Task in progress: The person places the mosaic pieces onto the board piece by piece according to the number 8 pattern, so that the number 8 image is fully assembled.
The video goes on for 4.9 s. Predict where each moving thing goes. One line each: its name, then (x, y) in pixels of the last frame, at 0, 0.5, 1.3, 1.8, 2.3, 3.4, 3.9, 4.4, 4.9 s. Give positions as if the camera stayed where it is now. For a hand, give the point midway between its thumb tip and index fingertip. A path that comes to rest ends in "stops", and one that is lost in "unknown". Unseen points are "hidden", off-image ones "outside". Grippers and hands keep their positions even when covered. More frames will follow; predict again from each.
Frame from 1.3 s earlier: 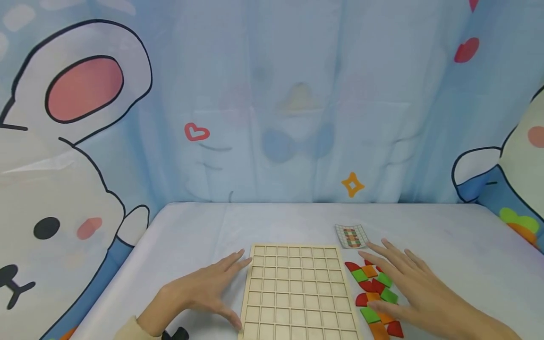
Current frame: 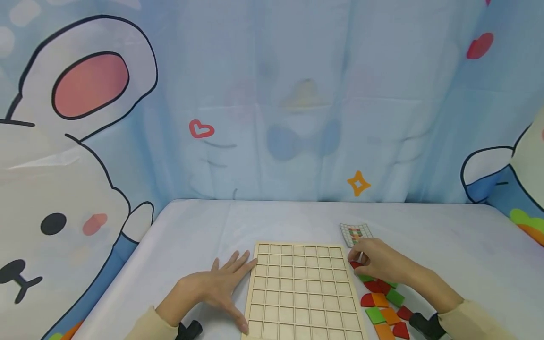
red quarter-circle mosaic piece: (355, 264) (355, 264) (355, 264) (355, 264) (355, 264) (354, 267) (328, 253) (297, 249) (288, 256)
right hand: (363, 265) (364, 262) (364, 263) (364, 264) (364, 264) (363, 267) (341, 252) (311, 246) (302, 250)

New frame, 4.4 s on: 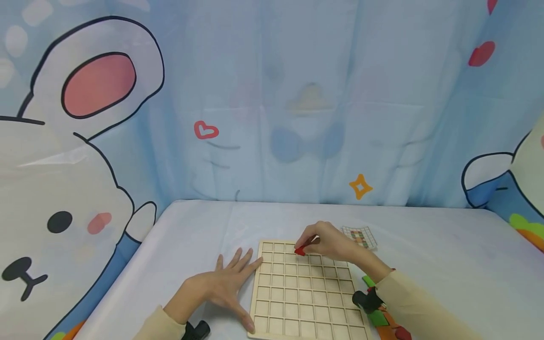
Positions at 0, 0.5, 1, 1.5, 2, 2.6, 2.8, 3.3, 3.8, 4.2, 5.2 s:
red quarter-circle mosaic piece: (300, 251) (291, 257) stops
right hand: (313, 248) (304, 252) (303, 253) (302, 255) (302, 256) (305, 256) (314, 258) (360, 293) (385, 303) stops

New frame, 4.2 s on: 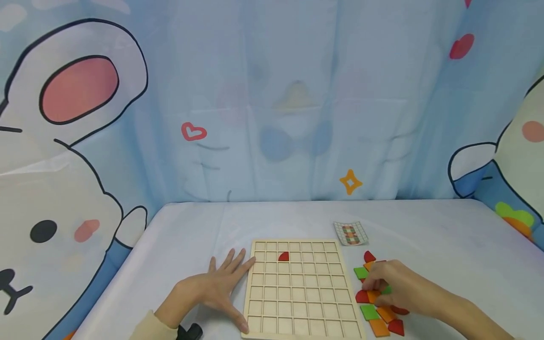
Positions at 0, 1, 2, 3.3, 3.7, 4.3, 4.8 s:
orange square mosaic piece: (373, 296) (374, 295) (375, 293) (298, 253) stops
right hand: (379, 294) (379, 293) (381, 290) (309, 248) stops

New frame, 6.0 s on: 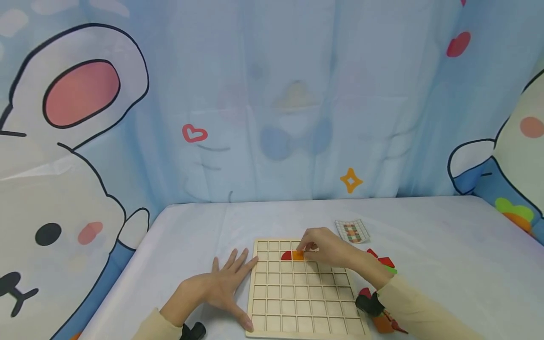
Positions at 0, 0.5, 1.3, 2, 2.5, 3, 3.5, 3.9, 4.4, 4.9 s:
red quarter-circle mosaic piece: (365, 293) (365, 293) (365, 293) (364, 293) (367, 291) (362, 279) (327, 249) (312, 248) (310, 254) (310, 256)
right hand: (315, 252) (364, 270) (373, 292) (375, 292) (376, 291) (369, 280) (336, 251) (323, 244) (321, 249) (320, 249)

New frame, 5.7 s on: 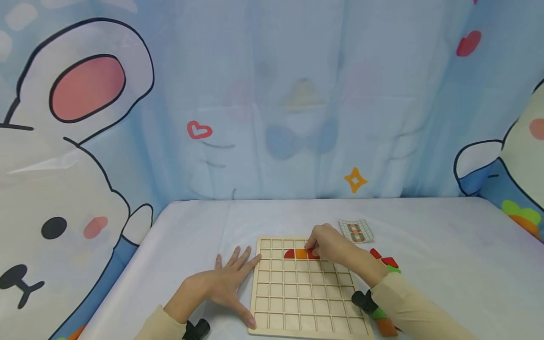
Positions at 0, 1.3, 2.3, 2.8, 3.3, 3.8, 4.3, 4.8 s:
right hand: (322, 249) (329, 254) (373, 296) (389, 304) (387, 315) (380, 307) stops

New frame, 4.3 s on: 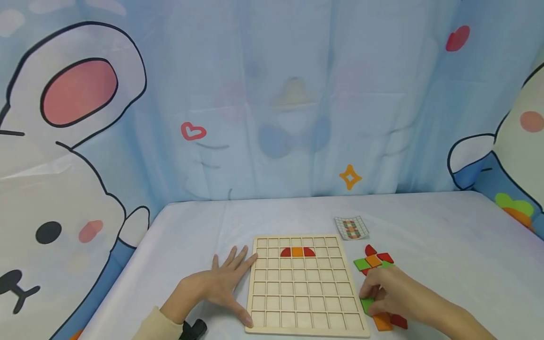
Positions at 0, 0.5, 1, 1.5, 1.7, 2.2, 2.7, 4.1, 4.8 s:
green square mosaic piece: (368, 305) (368, 303) (368, 302) (367, 294) (354, 281) (308, 257) (288, 260) stops
right hand: (374, 301) (375, 299) (375, 298) (376, 290) (364, 279) (319, 255) (298, 254) stops

